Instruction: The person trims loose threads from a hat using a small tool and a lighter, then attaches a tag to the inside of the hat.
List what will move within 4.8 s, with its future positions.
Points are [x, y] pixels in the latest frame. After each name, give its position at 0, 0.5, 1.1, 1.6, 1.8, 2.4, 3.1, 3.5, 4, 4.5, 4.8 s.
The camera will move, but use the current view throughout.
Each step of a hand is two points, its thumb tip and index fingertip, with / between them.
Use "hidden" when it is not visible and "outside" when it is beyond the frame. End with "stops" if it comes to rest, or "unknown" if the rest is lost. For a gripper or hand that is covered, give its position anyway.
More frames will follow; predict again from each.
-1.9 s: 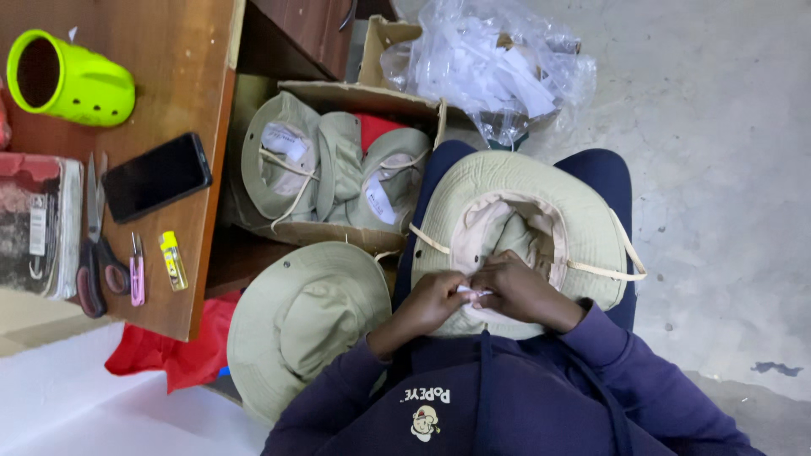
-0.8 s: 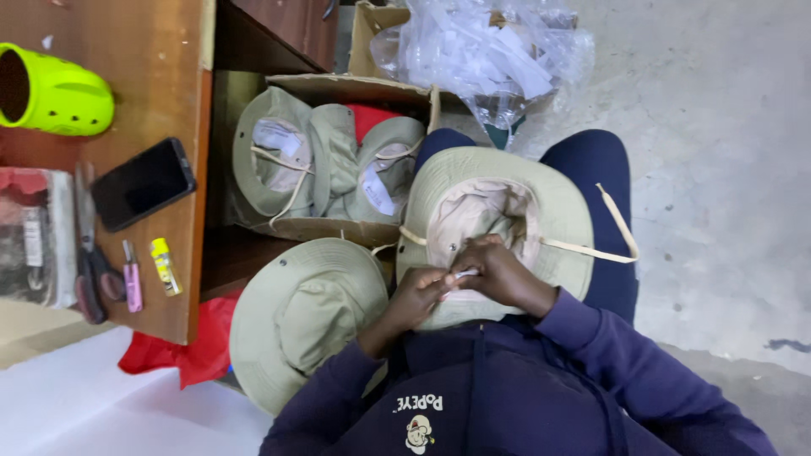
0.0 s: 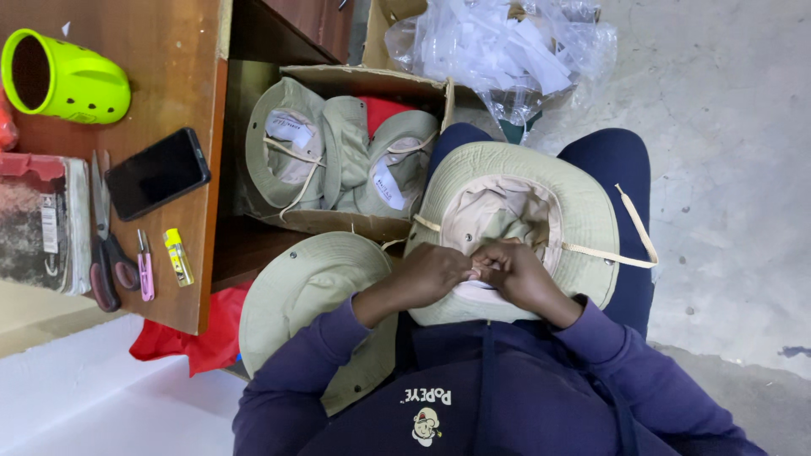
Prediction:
khaki bucket hat with chin cord: [511, 232] [501, 220] [515, 205] [518, 205] [526, 211] [519, 226] [517, 249] [537, 244] [510, 245] [503, 256] [508, 251]
white backing paper scrap: [474, 272] [476, 276] [487, 231] [494, 239] [506, 240] [500, 264] [493, 298] [471, 304] [488, 307] [497, 301] [385, 272]
left hand: [473, 268]/[456, 280] [475, 306]/[466, 300] [474, 240]/[490, 230] [487, 251]/[493, 247] [498, 261]/[499, 250] [497, 272]/[487, 278] [499, 314]/[475, 304] [476, 304]/[478, 297] [486, 311]/[476, 312] [493, 308]/[485, 309] [385, 263]/[400, 257]
right hand: [468, 278]/[467, 271] [469, 239]/[464, 238] [502, 237]/[510, 237] [515, 252]/[515, 238] [525, 242]/[528, 229] [505, 268]/[490, 250] [488, 302]/[485, 295] [484, 307]/[491, 301] [481, 317]/[485, 308] [495, 309]/[499, 307] [489, 305]/[493, 299]

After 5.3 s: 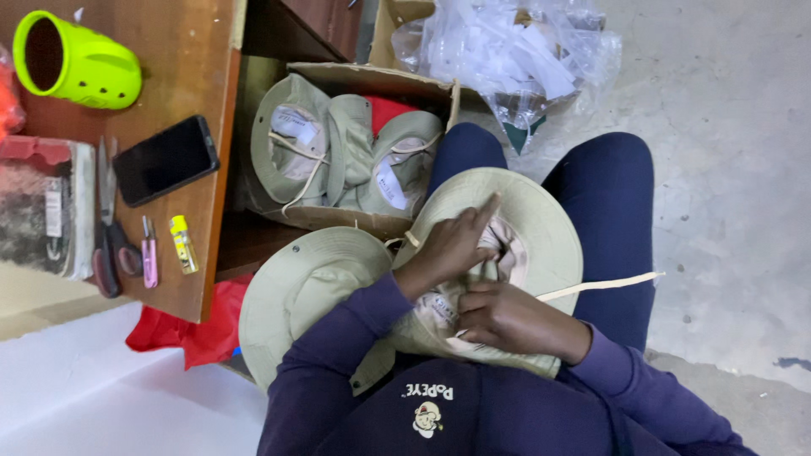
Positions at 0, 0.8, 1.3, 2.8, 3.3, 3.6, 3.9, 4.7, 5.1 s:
khaki bucket hat with chin cord: [488, 269] [325, 343] [283, 346] stops
khaki bucket hat with SAF Africa logo: [290, 139] [290, 139] [290, 139] [638, 142] [609, 169] [606, 175] [571, 192] [557, 224] [548, 223]
left hand: [497, 254]/[496, 204] [301, 317]/[295, 313] [311, 246]/[310, 259] [493, 94]/[497, 106] [480, 15]/[474, 23] [571, 160]/[579, 141] [576, 270]/[602, 246] [226, 243]/[216, 224] [151, 250]/[151, 252]
right hand: [456, 344]/[455, 331] [536, 242]/[532, 241] [516, 258]/[513, 255] [609, 224]/[622, 185] [583, 228]/[591, 191] [638, 206]/[599, 173] [618, 210]/[570, 195] [568, 263]/[568, 253] [565, 266]/[553, 246]

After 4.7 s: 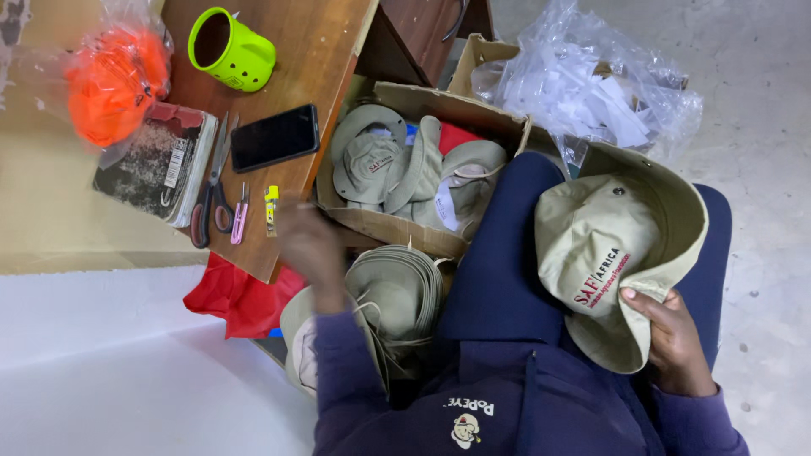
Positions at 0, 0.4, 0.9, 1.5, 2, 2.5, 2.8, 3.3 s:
khaki bucket hat with SAF Africa logo: [615, 253] [607, 249] [602, 266] [588, 271] stops
pink thread snips: [239, 215] [239, 215] [238, 211] [389, 252] [553, 296] [560, 298] stops
left hand: [304, 215]/[299, 197] [238, 212]/[237, 214] [232, 218]/[232, 200] [406, 276]/[422, 257] [547, 314]/[575, 303] [555, 315]/[580, 301] stops
right hand: [622, 291]/[622, 282] [621, 289]/[610, 270] [631, 298]/[614, 280] [618, 298]/[609, 290] [620, 300]/[612, 296] stops

